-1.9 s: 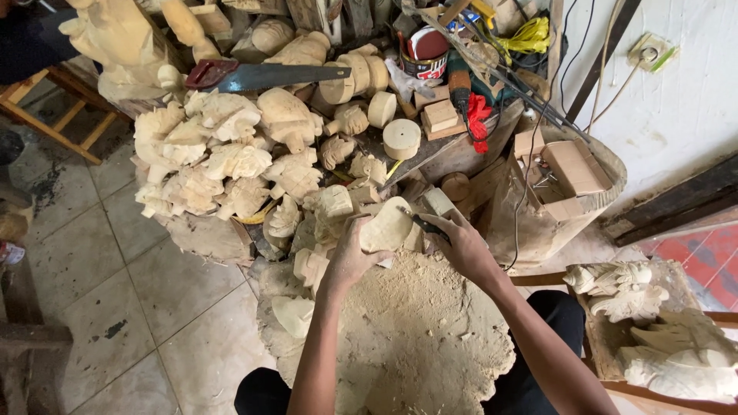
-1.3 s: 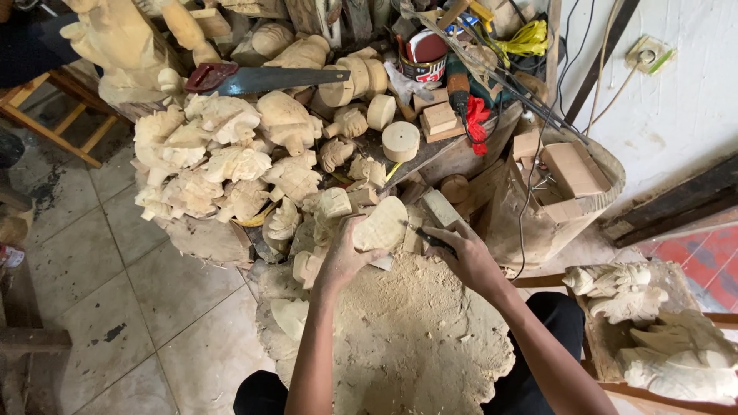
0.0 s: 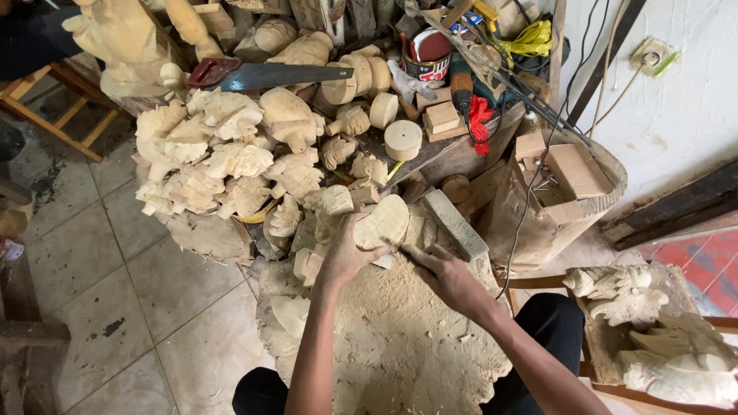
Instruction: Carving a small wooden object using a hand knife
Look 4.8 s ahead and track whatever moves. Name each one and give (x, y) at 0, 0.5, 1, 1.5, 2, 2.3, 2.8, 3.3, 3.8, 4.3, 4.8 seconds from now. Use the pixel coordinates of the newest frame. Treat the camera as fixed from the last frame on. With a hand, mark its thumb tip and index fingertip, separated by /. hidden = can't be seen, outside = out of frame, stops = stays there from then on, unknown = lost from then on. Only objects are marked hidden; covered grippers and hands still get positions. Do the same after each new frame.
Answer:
left hand: (386, 257)/(365, 217) (392, 256)/(371, 216) (385, 253)/(363, 216) (383, 253)/(362, 216) (383, 254)/(364, 215) (382, 254)/(362, 215) (385, 253)/(362, 212) (384, 253)/(365, 215) (392, 248)/(370, 212) (397, 248)/(377, 215) (401, 251)/(379, 219)
right hand: (417, 269)/(409, 254) (420, 272)/(411, 251) (415, 271)/(409, 251) (413, 269)/(406, 244) (416, 268)/(408, 244) (418, 266)/(411, 248) (413, 270)/(407, 254) (411, 279)/(402, 264) (413, 275)/(406, 265) (411, 273)/(402, 263) (406, 273)/(399, 266)

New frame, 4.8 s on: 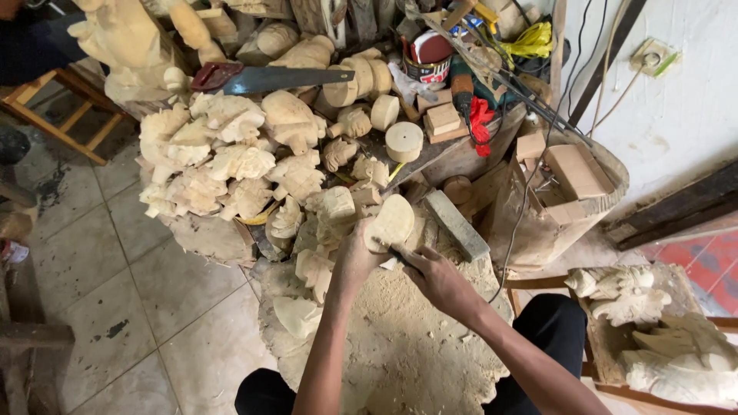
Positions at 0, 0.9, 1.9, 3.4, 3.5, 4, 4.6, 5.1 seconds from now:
dark-handled carving knife: (398, 255) (399, 246) (416, 229) (420, 247) (419, 238) (419, 245) (408, 250) (401, 254)
left hand: (402, 252)/(381, 220) (400, 261)/(374, 228) (408, 258)/(375, 224) (380, 253)/(352, 223) (381, 255)/(352, 224) (378, 253)/(351, 223) (379, 252)/(355, 210) (387, 255)/(365, 216)
right hand: (407, 274)/(401, 267) (404, 263)/(396, 246) (425, 247)/(420, 237) (423, 261)/(418, 244) (427, 256)/(420, 237) (425, 259)/(415, 245) (414, 264)/(407, 252) (408, 274)/(403, 258)

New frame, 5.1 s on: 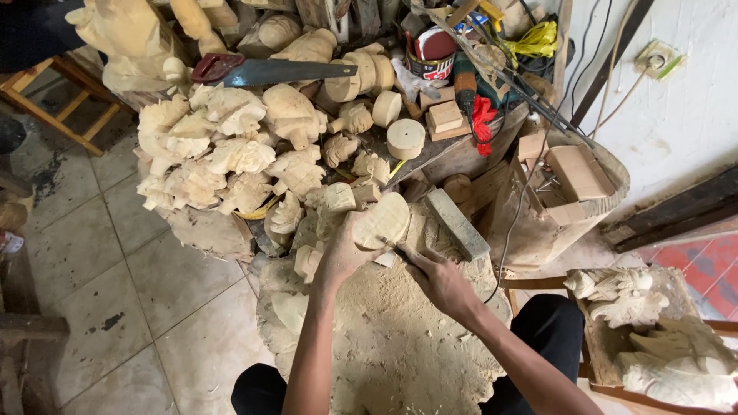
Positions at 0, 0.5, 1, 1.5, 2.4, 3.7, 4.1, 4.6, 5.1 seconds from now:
small pale wooden carving with a curved oval base: (382, 221) (387, 219) (389, 220) (388, 224) (399, 229) (404, 231) (403, 230) (392, 232) (385, 229)
dark-handled carving knife: (401, 252) (405, 255) (410, 255) (415, 241) (414, 231) (402, 244) (399, 245) (406, 236) (419, 224)
left hand: (388, 252)/(366, 213) (396, 247)/(374, 212) (398, 250)/(376, 213) (397, 260)/(373, 220) (410, 256)/(381, 212) (410, 260)/(372, 210) (410, 263)/(372, 210) (401, 261)/(364, 214) (392, 253)/(365, 221)
right hand: (408, 273)/(403, 256) (411, 270)/(405, 260) (414, 273)/(409, 259) (420, 259)/(415, 248) (422, 245)/(413, 236) (412, 256)/(400, 244) (408, 254)/(393, 238) (413, 245)/(399, 231) (425, 246)/(414, 220)

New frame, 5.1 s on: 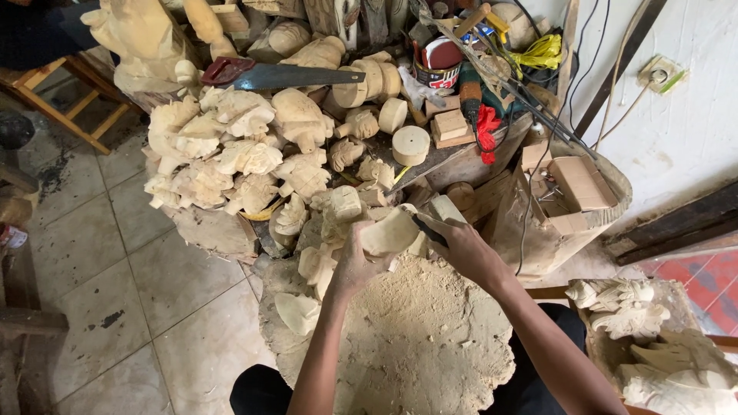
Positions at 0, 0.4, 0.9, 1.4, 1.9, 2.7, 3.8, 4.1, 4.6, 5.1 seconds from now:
dark-handled carving knife: (424, 227) (410, 239) (412, 253) (421, 259) (419, 250) (418, 250) (402, 255) (403, 248) stops
left hand: (396, 255)/(371, 223) (394, 256)/(370, 222) (384, 257)/(363, 217) (390, 252)/(358, 215) (381, 253)/(357, 214) (386, 254)/(355, 214) (396, 248)/(363, 216) (403, 243)/(367, 219) (403, 240)/(372, 215) (400, 245)/(373, 216)
right hand: (430, 249)/(419, 224) (417, 258)/(413, 247) (420, 268)/(411, 254) (427, 272)/(419, 259) (430, 267)/(424, 258) (422, 264)/(415, 244) (411, 272)/(403, 259) (408, 265)/(403, 249) (411, 267)/(406, 261) (407, 271)/(400, 260)

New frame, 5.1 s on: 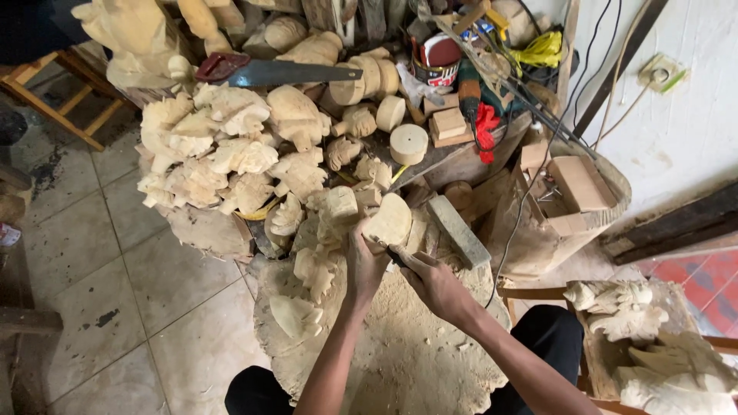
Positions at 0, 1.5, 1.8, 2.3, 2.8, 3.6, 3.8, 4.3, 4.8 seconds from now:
small pale wooden carving with a curved oval base: (387, 222) (383, 231) (396, 247) (402, 255) (397, 236) (401, 243) stops
dark-handled carving knife: (394, 256) (408, 243) (429, 239) (429, 234) (431, 230) (414, 274) (416, 275) (411, 272) (409, 274)
left hand: (396, 249)/(368, 219) (402, 255)/(365, 230) (407, 275)/(385, 239) (408, 283)/(393, 249) (394, 263)/(393, 241) (392, 267)/(386, 231) stops
right hand: (403, 277)/(396, 265) (416, 263)/(407, 243) (427, 253)/(424, 225) (433, 248)/(430, 222) (435, 245)/(434, 221) (423, 287)/(413, 279) (426, 288)/(420, 284) (423, 289)/(416, 286) (417, 289)/(411, 283)

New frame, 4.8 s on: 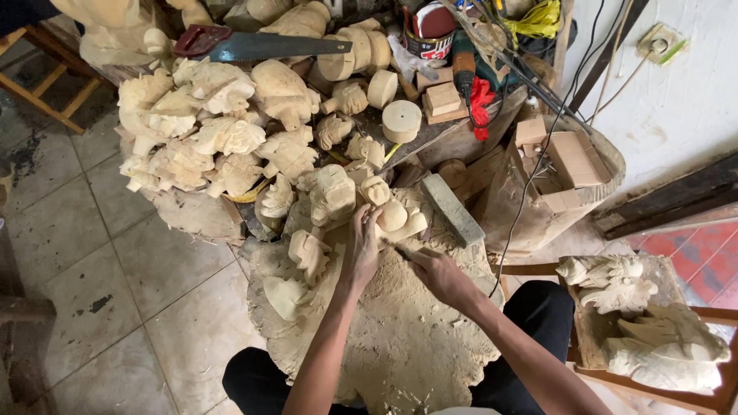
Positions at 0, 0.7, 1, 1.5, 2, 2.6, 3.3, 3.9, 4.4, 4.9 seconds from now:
dark-handled carving knife: (404, 254) (409, 252) (406, 256) (402, 256) (397, 252) (400, 241) (403, 235) (409, 225) (411, 240) (414, 242)
right hand: (412, 268)/(406, 263) (416, 263)/(403, 247) (412, 266)/(403, 252) (405, 263)/(400, 262) (400, 258)/(391, 252) (406, 247)/(394, 242) (408, 244)/(399, 239) (415, 235)/(410, 233) (417, 248)/(409, 243) (424, 248)/(405, 237)

